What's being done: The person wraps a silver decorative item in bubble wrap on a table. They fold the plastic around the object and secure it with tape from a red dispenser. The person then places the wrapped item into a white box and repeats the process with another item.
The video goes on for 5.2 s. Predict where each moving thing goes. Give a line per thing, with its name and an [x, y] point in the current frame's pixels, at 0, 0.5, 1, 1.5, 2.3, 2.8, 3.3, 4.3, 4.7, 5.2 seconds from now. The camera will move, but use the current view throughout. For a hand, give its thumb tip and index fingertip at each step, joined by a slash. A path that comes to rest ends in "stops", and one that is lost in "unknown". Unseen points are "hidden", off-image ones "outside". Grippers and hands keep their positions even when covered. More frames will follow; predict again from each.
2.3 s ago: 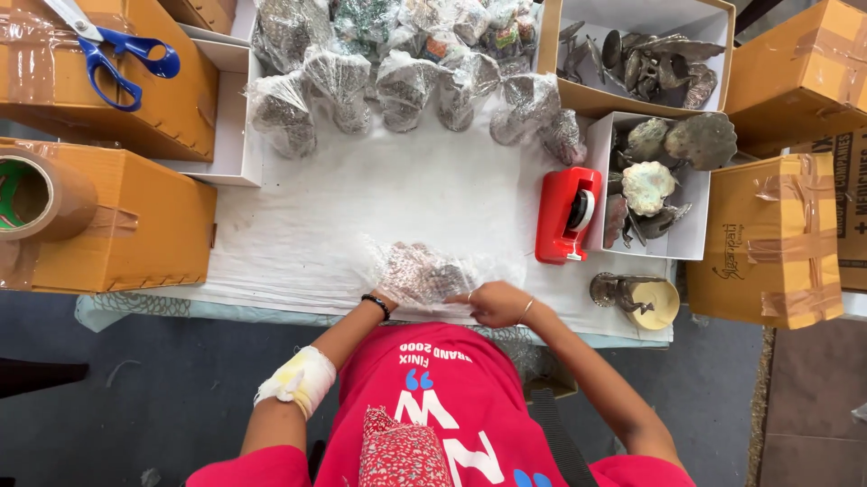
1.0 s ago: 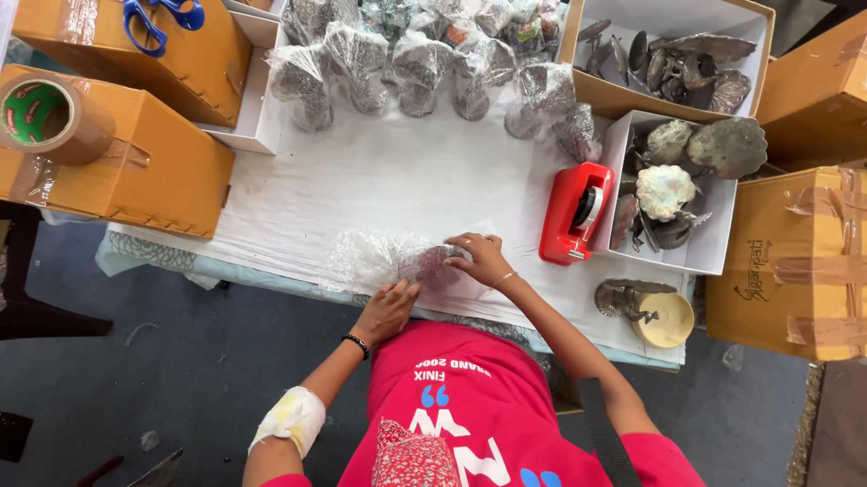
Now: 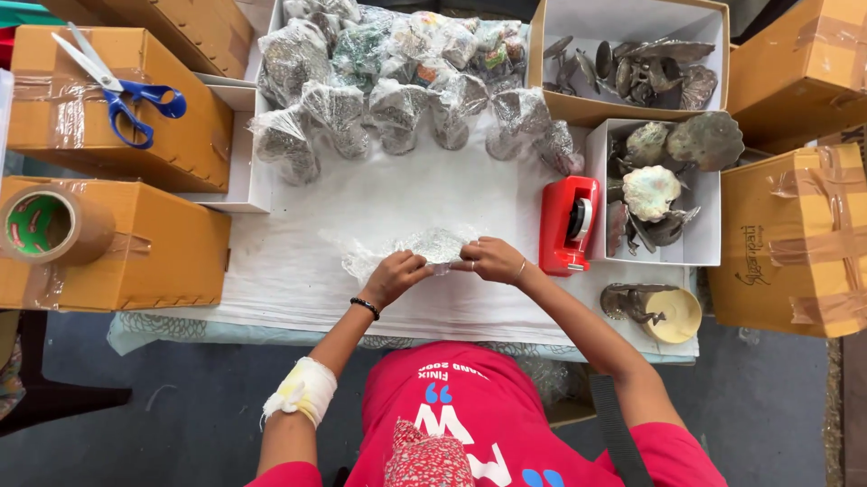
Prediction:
silver decorative item: [429, 252] [445, 249] [448, 246] [444, 248] stops
bubble wrap sheet: [410, 254] [431, 252] [424, 249] [413, 253] [418, 258] [417, 255] [420, 252] [416, 254] stops
left hand: [419, 270]/[428, 268] [437, 270]/[439, 259] [436, 261]/[449, 262] [434, 264]/[451, 265] [431, 269]/[450, 262] [432, 267]/[451, 262] [438, 276]/[454, 264] [431, 278]/[456, 262] [440, 285]/[456, 265] [445, 281]/[451, 275]
right hand: [468, 264]/[451, 266] [469, 269]/[453, 263] [586, 254]/[576, 257] [563, 280]/[559, 283] [439, 269]/[436, 276] [437, 262]/[438, 277] [444, 259]/[442, 271] [455, 278]/[440, 270] [461, 271]/[440, 271] [463, 267]/[457, 275]

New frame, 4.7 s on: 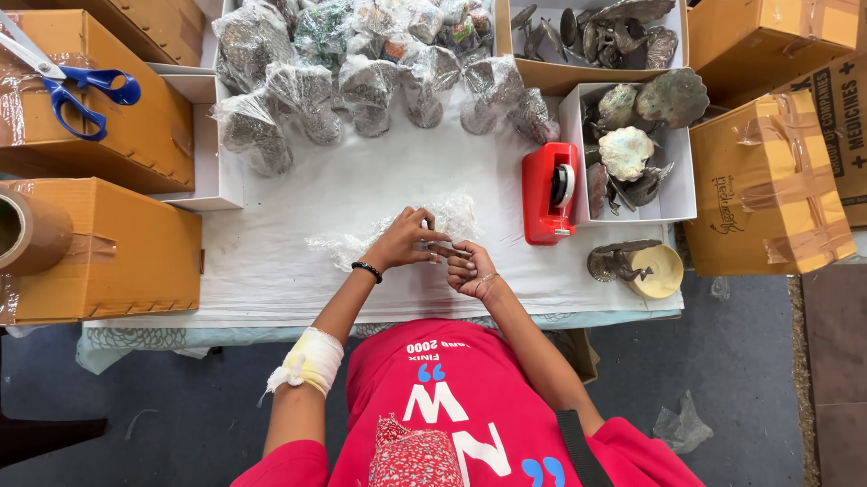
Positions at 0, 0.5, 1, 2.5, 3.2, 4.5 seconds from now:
bubble wrap sheet: [404, 233] [404, 232] [406, 233] [405, 202] [426, 211] [409, 217]
left hand: [435, 261]/[449, 238] [439, 255]/[445, 248] [446, 242]/[436, 220] [366, 218]/[381, 206] [425, 197]/[424, 196] [428, 231]/[435, 223]
right hand: [454, 245]/[432, 247] [456, 242]/[450, 250] [492, 252]/[461, 249] [506, 224]/[488, 217] [497, 257]/[507, 222] [576, 214]/[561, 217]

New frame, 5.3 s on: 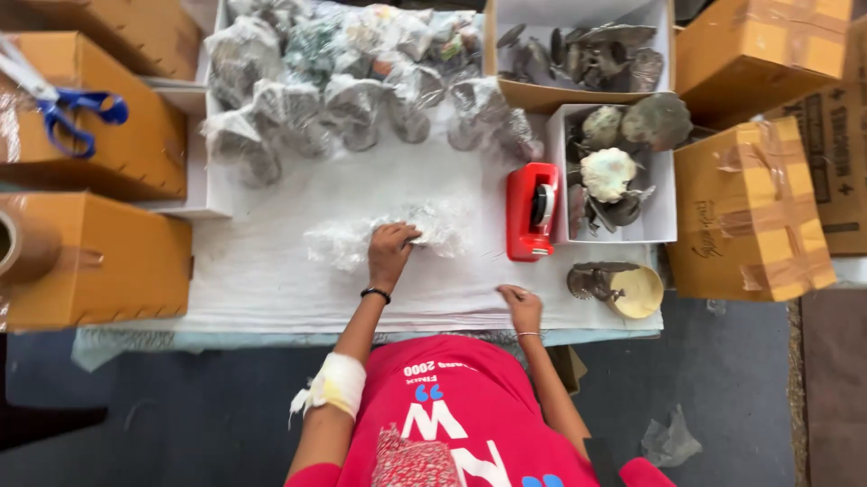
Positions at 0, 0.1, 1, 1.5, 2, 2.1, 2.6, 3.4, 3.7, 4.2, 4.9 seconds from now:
bubble wrap sheet: [386, 235] [388, 238] [389, 236] [386, 236] [380, 234] [390, 229] [390, 214] [394, 225] [394, 211] [391, 206] [390, 203]
left hand: [410, 243]/[418, 234] [410, 243]/[418, 234] [412, 257]/[419, 243] [411, 247]/[417, 240] [398, 243]/[409, 236] [392, 241]/[405, 237] [413, 276]/[400, 267] [385, 283]/[414, 272] [404, 271]/[420, 266] [419, 264]/[428, 259] [422, 270]/[420, 261]
right hand: [503, 289]/[500, 288] [467, 281]/[463, 284] [427, 242]/[425, 252] [429, 265]/[422, 273] [426, 228]/[423, 222] [442, 256]/[437, 248] [437, 288]/[431, 264] [474, 270]/[450, 264] [457, 267]/[440, 269] [435, 264]/[431, 257] [434, 258]/[428, 251]

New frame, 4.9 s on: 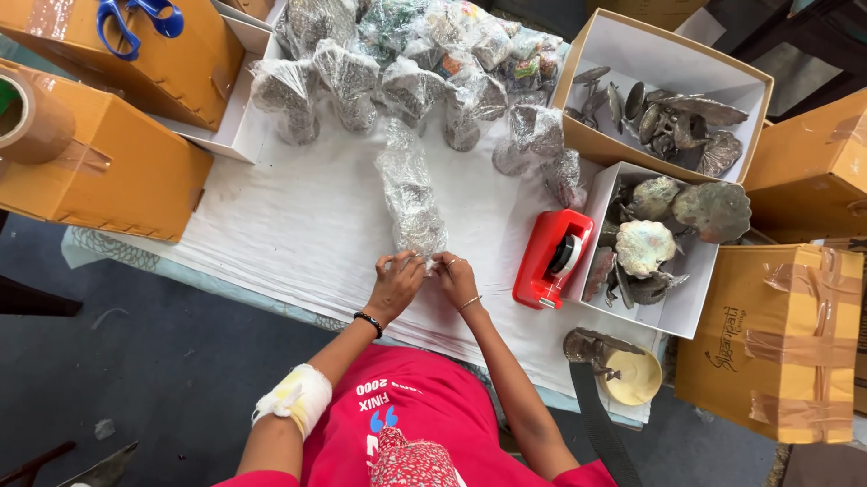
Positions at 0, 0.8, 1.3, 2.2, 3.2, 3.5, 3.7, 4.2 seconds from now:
silver decorative item: [417, 223] [417, 221] [415, 216] stops
left hand: [421, 274]/[421, 265] [409, 270]/[415, 264] [410, 269]/[420, 260] [416, 263]/[415, 256] [403, 251]/[401, 214] [384, 244]/[394, 210] stops
right hand: [437, 265]/[433, 257] [429, 262]/[431, 256] [435, 259]/[426, 256] [558, 285]/[545, 287] [423, 289]/[417, 281] [392, 253]/[389, 244] [390, 250]/[393, 233] [411, 230]/[450, 191]

